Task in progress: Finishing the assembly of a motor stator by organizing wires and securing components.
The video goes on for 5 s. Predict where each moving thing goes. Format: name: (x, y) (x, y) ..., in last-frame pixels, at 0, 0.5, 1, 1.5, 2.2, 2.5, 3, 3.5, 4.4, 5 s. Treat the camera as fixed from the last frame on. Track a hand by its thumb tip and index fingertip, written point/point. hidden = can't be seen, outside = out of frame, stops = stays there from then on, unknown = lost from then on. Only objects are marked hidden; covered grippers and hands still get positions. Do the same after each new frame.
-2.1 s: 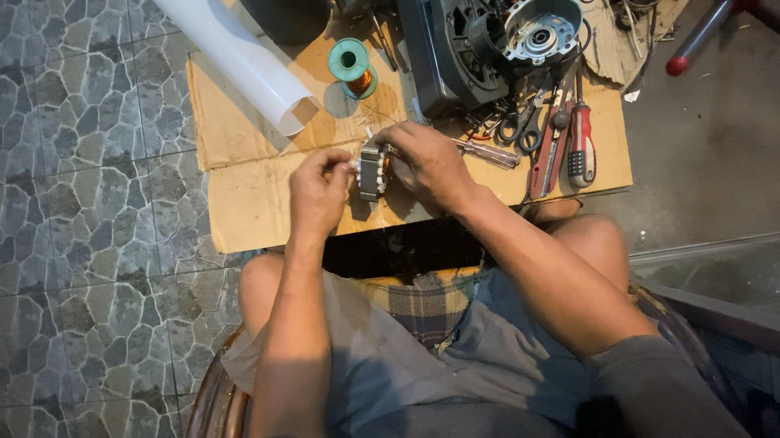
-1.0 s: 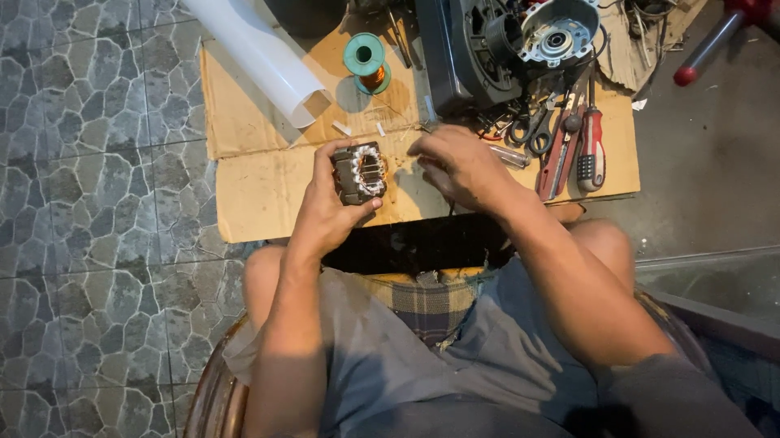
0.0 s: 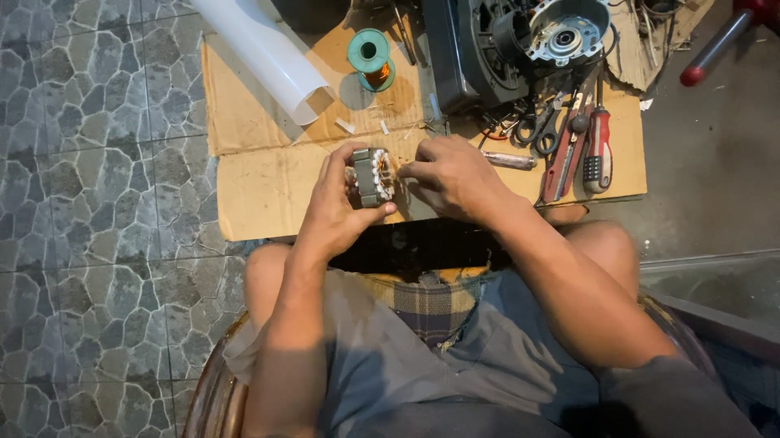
left hand: (406, 211)/(373, 146) (388, 204)/(352, 137) (387, 211)/(364, 143) (378, 200)/(350, 139) (380, 199)/(350, 138) (383, 197)/(354, 138) (385, 199)/(356, 139) (384, 198)/(355, 136) (384, 202)/(361, 138) (380, 205)/(360, 142)
right hand: (408, 188)/(413, 177) (408, 186)/(414, 184) (401, 193)/(401, 180) (398, 180)/(404, 173) (402, 190)/(402, 190) (400, 176)/(394, 166) (387, 167)/(392, 162) (401, 171)/(389, 166) (387, 171)/(389, 170) (401, 180)/(386, 171)

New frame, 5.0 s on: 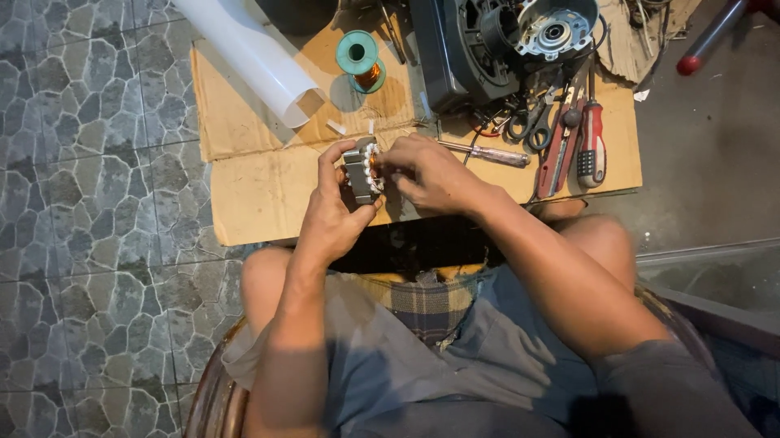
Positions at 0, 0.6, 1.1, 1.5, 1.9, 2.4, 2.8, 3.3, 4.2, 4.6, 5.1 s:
motor stator with copper windings: (363, 172) (364, 173) (363, 173) (364, 172) (369, 158) (368, 156) (366, 158) (367, 156) (370, 168) (362, 173) (374, 156)
small white insulation strip: (335, 127) (335, 127) (335, 127) (335, 127) (335, 127) (335, 127) (335, 127) (335, 127) (325, 129) (360, 137) (417, 150)
left hand: (375, 206)/(352, 144) (375, 208)/(353, 144) (375, 207)/(354, 145) (377, 208)/(354, 144) (343, 187)/(360, 134) (362, 172)/(361, 121) (358, 174)/(358, 124) (351, 175)/(344, 138) (352, 178)/(330, 155) (348, 178)/(328, 154) (359, 173)/(355, 148)
right hand: (395, 181)/(380, 172) (393, 172)/(394, 167) (382, 174)/(386, 170) (397, 182)/(383, 180) (393, 176)/(393, 177) (392, 171)/(392, 159) (397, 170)/(399, 158) (400, 168)/(399, 158) (338, 135)/(344, 133) (327, 114)/(325, 112) (425, 160)/(418, 156)

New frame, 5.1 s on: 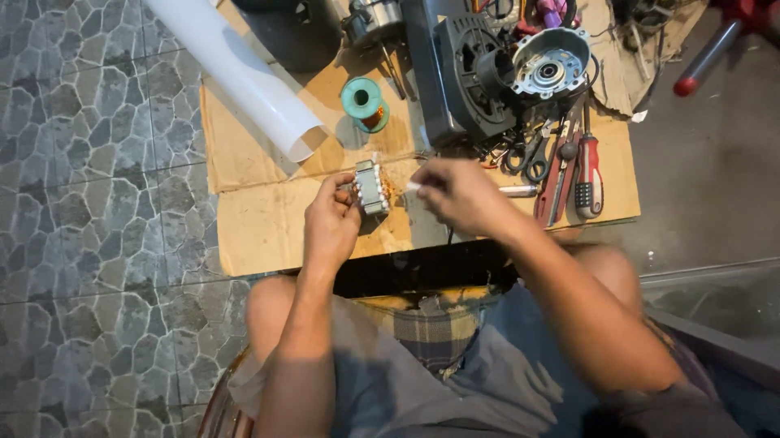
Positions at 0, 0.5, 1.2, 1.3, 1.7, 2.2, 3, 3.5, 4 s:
clear-handled tester screwdriver: (514, 191) (514, 191) (514, 191) (514, 191) (464, 192) (410, 194) (398, 125) (521, 75) (521, 75)
small white insulation strip: (413, 186) (390, 193) hidden hidden hidden hidden hidden hidden hidden
left hand: (357, 206)/(353, 181) (354, 213)/(350, 180) (355, 216)/(352, 178) (356, 217)/(353, 178) (357, 215)/(354, 178) (357, 216)/(350, 185) (356, 225)/(351, 192) stops
right hand: (422, 196)/(415, 191) (398, 192)/(404, 190) (401, 192)/(407, 193) (399, 194)/(407, 194) (397, 197)/(404, 198) (411, 197)/(412, 192) (411, 134)/(406, 112) (408, 181)/(395, 176) (394, 162)/(378, 155)

